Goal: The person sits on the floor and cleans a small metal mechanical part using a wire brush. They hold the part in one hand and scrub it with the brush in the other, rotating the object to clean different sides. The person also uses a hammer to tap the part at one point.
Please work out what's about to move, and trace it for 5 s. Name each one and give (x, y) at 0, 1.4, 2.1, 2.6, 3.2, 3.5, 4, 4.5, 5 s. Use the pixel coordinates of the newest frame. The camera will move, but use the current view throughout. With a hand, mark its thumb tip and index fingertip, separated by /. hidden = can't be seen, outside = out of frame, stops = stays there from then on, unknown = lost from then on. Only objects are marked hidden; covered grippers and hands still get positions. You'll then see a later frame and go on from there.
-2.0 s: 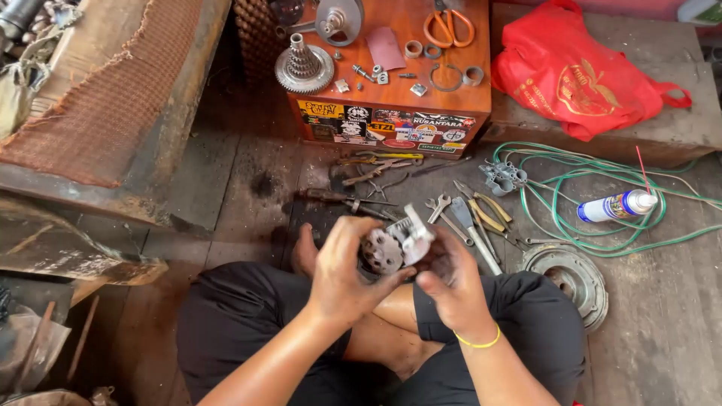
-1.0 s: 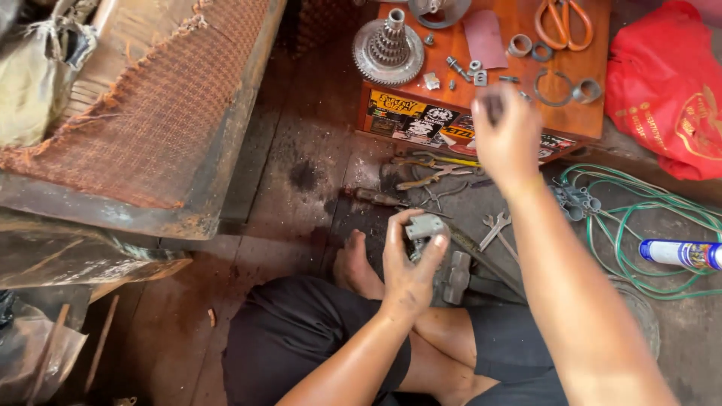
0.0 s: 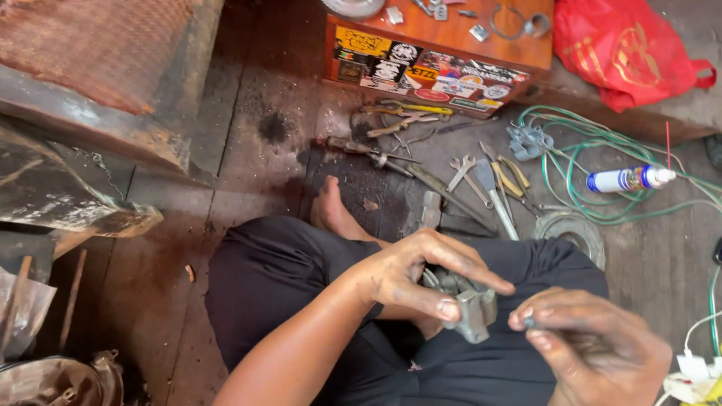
small metal engine head: (463, 304) (469, 332) (467, 331) (468, 328) (469, 324) stops
small metal dowel sleeve: (528, 321) (502, 328) (497, 327) (497, 325) stops
left hand: (453, 322)/(499, 291) (474, 332)/(491, 321) (471, 331)/(484, 320) (476, 330)/(482, 316) (480, 326)/(481, 311) (481, 330)/(479, 314) (481, 323)/(482, 307) (481, 328)/(479, 312) (484, 329)/(479, 312)
right hand: (531, 337)/(546, 321) (501, 344)/(514, 328) (495, 339)/(507, 328) (495, 336)/(507, 327) (491, 329)/(501, 317) (491, 329)/(499, 328) (493, 328)/(501, 317) (492, 335)/(499, 320) (488, 335)/(495, 322)

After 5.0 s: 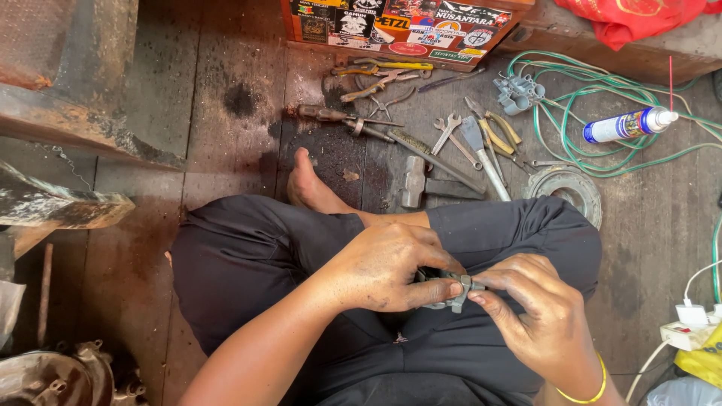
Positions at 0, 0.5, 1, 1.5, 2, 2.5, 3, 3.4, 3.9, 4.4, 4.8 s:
small metal engine head: (444, 289) (446, 290) (446, 289) (447, 286) (446, 280) (444, 274) (391, 184) (388, 180) (378, 189) stops
small metal dowel sleeve: (477, 285) (476, 289) (476, 288) (477, 282) (479, 275) (473, 267) (493, 213) (482, 207) (486, 221) (469, 245) (468, 249)
left hand: (460, 295)/(458, 277) (457, 295)/(457, 274) (456, 294)/(458, 274) (460, 291)/(456, 272) (458, 281)/(456, 260) (452, 278)/(454, 261) (402, 203)/(385, 178) (387, 194)/(381, 173) (493, 226)/(499, 207) (468, 258)/(466, 243) (468, 252)/(464, 231)
right hand: (470, 300)/(476, 286) (477, 284)/(482, 310) (481, 270)/(477, 301) (483, 272)/(477, 296) (488, 277)/(481, 281) (476, 275)/(475, 274) (497, 215)/(490, 208) (485, 210)/(477, 199) (480, 222)/(474, 217) (475, 245)/(476, 217) (473, 248)/(468, 222)

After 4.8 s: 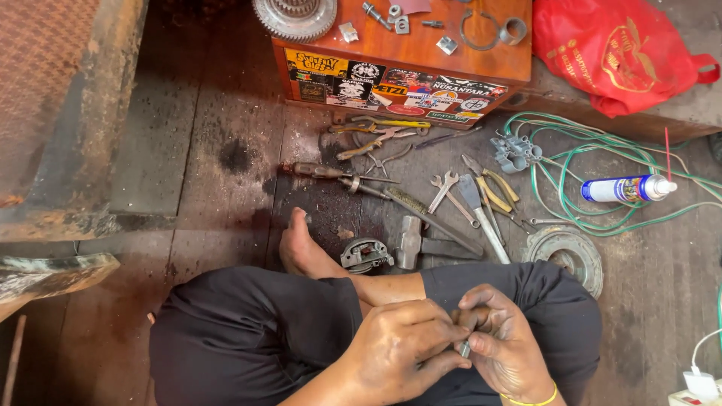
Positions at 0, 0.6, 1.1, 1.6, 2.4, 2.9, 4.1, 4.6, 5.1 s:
small metal dowel sleeve: (465, 348) (456, 347) (452, 318) (433, 305) hidden hidden (428, 286) (433, 300) (437, 302)
wire brush: (432, 220) (428, 212) (507, 316) (471, 280) (431, 284) (449, 279) (448, 262) (448, 281) (461, 283)
left hand: (464, 361)/(461, 341) (463, 366)/(455, 341) (451, 334)/(452, 318) (432, 318)/(434, 307) (407, 294)/(401, 291) (426, 298)/(428, 282) (426, 297)/(430, 283) (433, 314)/(435, 295) (439, 314)/(439, 298)
right hand: (471, 342)/(466, 306) (442, 236)/(443, 214) (509, 344)/(510, 314) (477, 306)/(475, 279) (441, 303)/(448, 282) (455, 303)/(455, 280) (454, 289)/(448, 267) (455, 305)/(446, 286) (462, 305)/(452, 288)

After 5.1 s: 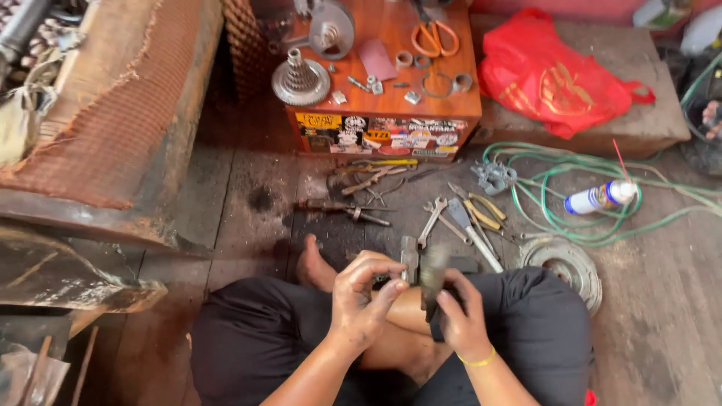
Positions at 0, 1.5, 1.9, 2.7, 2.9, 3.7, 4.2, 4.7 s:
wire brush: (434, 274) (433, 268) (466, 256) (461, 270) (438, 270) (438, 279) (434, 269) (416, 266)
right hand: (439, 294)/(429, 281) (437, 286)/(431, 269) (448, 297)/(429, 262) (435, 292)/(430, 267) (447, 308)/(432, 264) (435, 288)/(426, 280) (434, 280)/(430, 256) (428, 280)/(416, 268)

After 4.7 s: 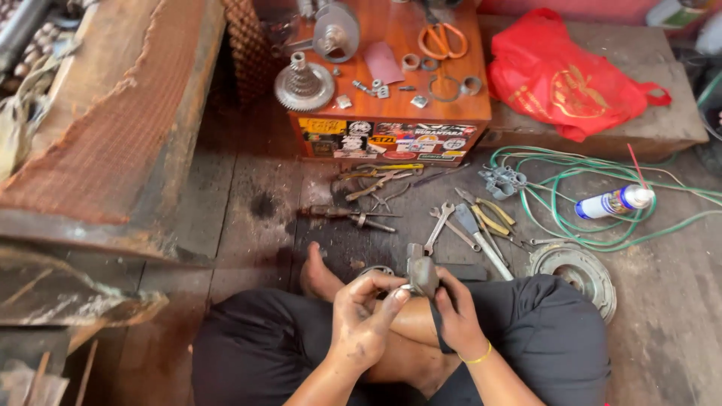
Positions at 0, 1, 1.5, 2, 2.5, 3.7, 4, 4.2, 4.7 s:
small metal dowel sleeve: (406, 288) (410, 296) (408, 299) (406, 287) (422, 310) (408, 300) stops
wire brush: (424, 276) (433, 305) (448, 312) (447, 262) (499, 294) (418, 282) (428, 273) (414, 270) (413, 270)
left hand: (405, 298)/(407, 290) (410, 305)/(409, 296) (408, 307)/(407, 298) (407, 295)/(408, 286) (426, 320)/(421, 306) (412, 302)/(409, 302) stops
right hand: (436, 291)/(424, 278) (439, 306)/(422, 298) (441, 315)/(426, 303) (459, 282)/(457, 258) (434, 314)/(426, 307) (442, 292)/(428, 285) (450, 286)/(439, 278) (435, 281)/(426, 276) (436, 283)/(426, 276)

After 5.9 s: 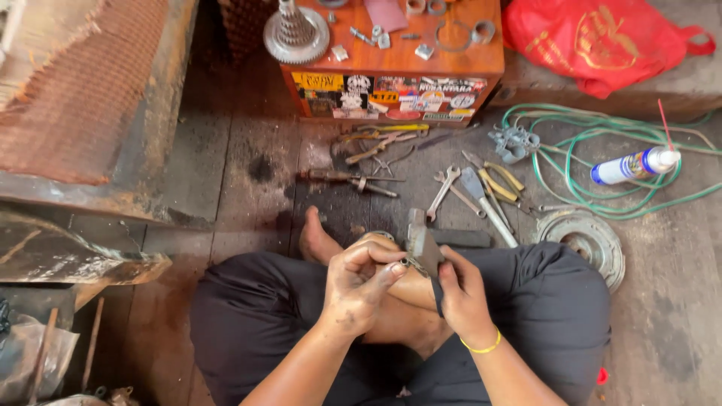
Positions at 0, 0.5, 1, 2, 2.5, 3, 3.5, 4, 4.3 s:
small metal dowel sleeve: (405, 262) (403, 258) (407, 259) (396, 250) (398, 255) (400, 259) (393, 249) (395, 257) (397, 258)
left hand: (402, 272)/(403, 265) (405, 262)/(406, 256) (408, 262)/(408, 259) (393, 255)/(394, 250) (395, 258)/(404, 253) (402, 262)/(397, 257) (395, 259)/(398, 251) (397, 266)/(401, 258) (398, 269)/(400, 259)

